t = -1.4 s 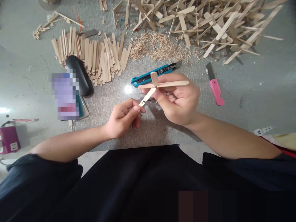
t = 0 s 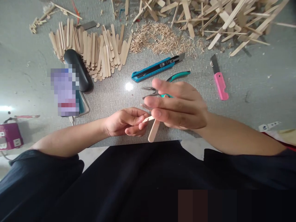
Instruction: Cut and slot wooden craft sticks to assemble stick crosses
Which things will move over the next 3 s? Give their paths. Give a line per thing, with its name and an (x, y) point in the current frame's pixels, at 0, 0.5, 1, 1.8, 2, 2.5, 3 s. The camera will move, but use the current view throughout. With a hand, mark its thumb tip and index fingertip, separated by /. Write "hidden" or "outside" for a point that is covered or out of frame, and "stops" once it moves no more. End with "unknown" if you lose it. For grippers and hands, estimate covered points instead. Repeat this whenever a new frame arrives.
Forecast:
notched wooden craft stick: (148, 120) (147, 102) (146, 104) (142, 92) (142, 93) (143, 95) (144, 97)
wooden stick cross: (156, 125) (160, 99) (161, 103) (158, 85) (159, 87) (159, 89) (156, 95)
left hand: (151, 116)/(132, 129) (144, 99)/(140, 112) (139, 101)/(139, 113) (139, 98)/(141, 105) (139, 100)/(141, 106) (139, 102)/(142, 108) (140, 105)/(145, 99)
right hand: (154, 109)/(142, 110) (158, 102)/(153, 98) (162, 99)/(152, 107) (155, 97)/(153, 89) (156, 98)/(159, 88) (159, 96)/(156, 96) (158, 99)/(153, 101)

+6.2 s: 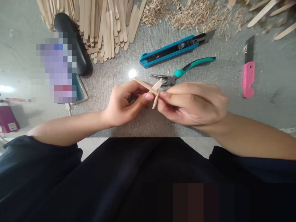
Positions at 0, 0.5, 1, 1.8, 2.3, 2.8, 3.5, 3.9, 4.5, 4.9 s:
notched wooden craft stick: (153, 90) (154, 92) (157, 88) (155, 91) (150, 86) (151, 87) (153, 76) (154, 80) (150, 77) (153, 83)
wooden stick cross: (157, 94) (156, 97) (161, 92) (155, 96) (151, 92) (151, 90) (152, 80) (152, 81) (149, 82) (151, 86)
left hand: (153, 97)/(156, 97) (152, 98)/(152, 106) (154, 96)/(151, 107) (155, 99)/(150, 108) (155, 89)/(148, 101) (155, 94)/(146, 102) (155, 84)/(147, 94) (156, 91)/(144, 99) (152, 81)/(146, 94) (155, 86)/(148, 100)
right hand: (155, 96)/(160, 101) (154, 102)/(159, 108) (154, 98)/(162, 102) (155, 100)/(156, 107) (163, 89)/(156, 73) (158, 88)/(159, 94) (170, 90)/(167, 74) (155, 92)/(155, 93) (166, 95)/(168, 79) (157, 86)/(154, 89)

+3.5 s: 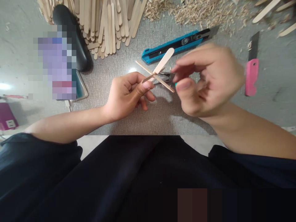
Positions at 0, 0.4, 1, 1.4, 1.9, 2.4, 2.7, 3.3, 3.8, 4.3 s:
notched wooden craft stick: (155, 72) (157, 76) (153, 73) (156, 79) (156, 81) (155, 73) (156, 75) (153, 70) (156, 69) (186, 33)
wooden stick cross: (155, 76) (154, 78) (151, 78) (154, 82) (154, 84) (154, 79) (155, 79) (152, 75) (157, 67) (187, 31)
left hand: (157, 80)/(148, 91) (158, 87)/(145, 96) (155, 77)/(148, 91) (158, 81)/(150, 97) (157, 85)/(149, 99) (161, 78)/(150, 93) (164, 79)/(151, 94) (159, 74)/(149, 88) (155, 74)/(151, 86) (148, 79)/(146, 89)
right hand: (173, 85)/(170, 70) (157, 89)/(157, 89) (169, 91)/(172, 75) (160, 82)/(156, 85) (161, 87)/(156, 93) (152, 90)/(153, 81) (153, 87)/(155, 84) (150, 95)/(160, 71) (180, 71)/(170, 71) (209, 27)/(210, 25)

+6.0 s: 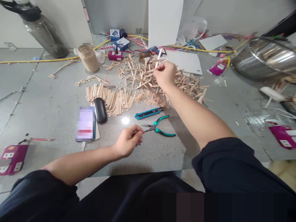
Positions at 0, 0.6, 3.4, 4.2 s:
blue utility knife: (149, 113) (149, 113) (149, 113) (145, 108)
teal-handled pliers: (156, 127) (156, 127) (186, 109) (189, 110)
left hand: (145, 133)/(142, 134) (144, 136)/(144, 138) (151, 189)/(151, 178) (135, 112)/(135, 107)
right hand: (152, 71)/(154, 73) (157, 92)/(160, 97) (184, 114)/(182, 109) (185, 114)/(183, 109)

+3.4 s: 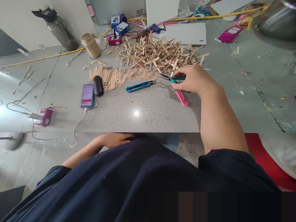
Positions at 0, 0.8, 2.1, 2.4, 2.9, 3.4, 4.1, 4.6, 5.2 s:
blue utility knife: (140, 86) (136, 82) (128, 70) (155, 119) (151, 79) (155, 76) (150, 93) (157, 92) (162, 89)
teal-handled pliers: (173, 79) (172, 77) (172, 75) (180, 71) (196, 67) (212, 57) (162, 84) (143, 94) (143, 94)
left hand: (133, 143)/(136, 139) (127, 87)/(128, 83) (134, 83)/(134, 84) (145, 119)/(140, 118) (148, 85)/(144, 88) (151, 83)/(151, 88) (154, 103)/(150, 105) (147, 93)/(141, 97) (116, 84)/(115, 83)
right hand: (173, 85)/(171, 80) (169, 83)/(169, 78) (173, 81)/(172, 76) (179, 76)/(177, 70) (181, 73)/(183, 66) (195, 63)/(199, 52) (162, 89)/(160, 78) (149, 93)/(149, 89) (153, 89)/(154, 84)

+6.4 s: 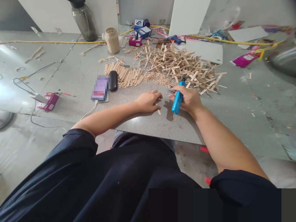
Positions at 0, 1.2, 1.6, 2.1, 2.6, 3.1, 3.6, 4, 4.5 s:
blue utility knife: (179, 97) (170, 103) (161, 115) (156, 130) (170, 130) (188, 129) (177, 129) (175, 132) (176, 134)
plain wooden craft stick: (158, 110) (158, 105) (154, 114) (148, 120) (150, 123) (150, 125) stops
left hand: (159, 108)/(161, 101) (160, 106)/(157, 101) (152, 116)/(151, 111) (147, 136)/(145, 118) (146, 136)/(146, 119) (139, 125)/(146, 120) (137, 127)/(145, 120) (139, 125)/(145, 120) (141, 125)/(146, 121)
right hand: (169, 96)/(169, 92) (159, 108)/(162, 101) (154, 116)/(152, 112) (150, 129)/(147, 125) unknown

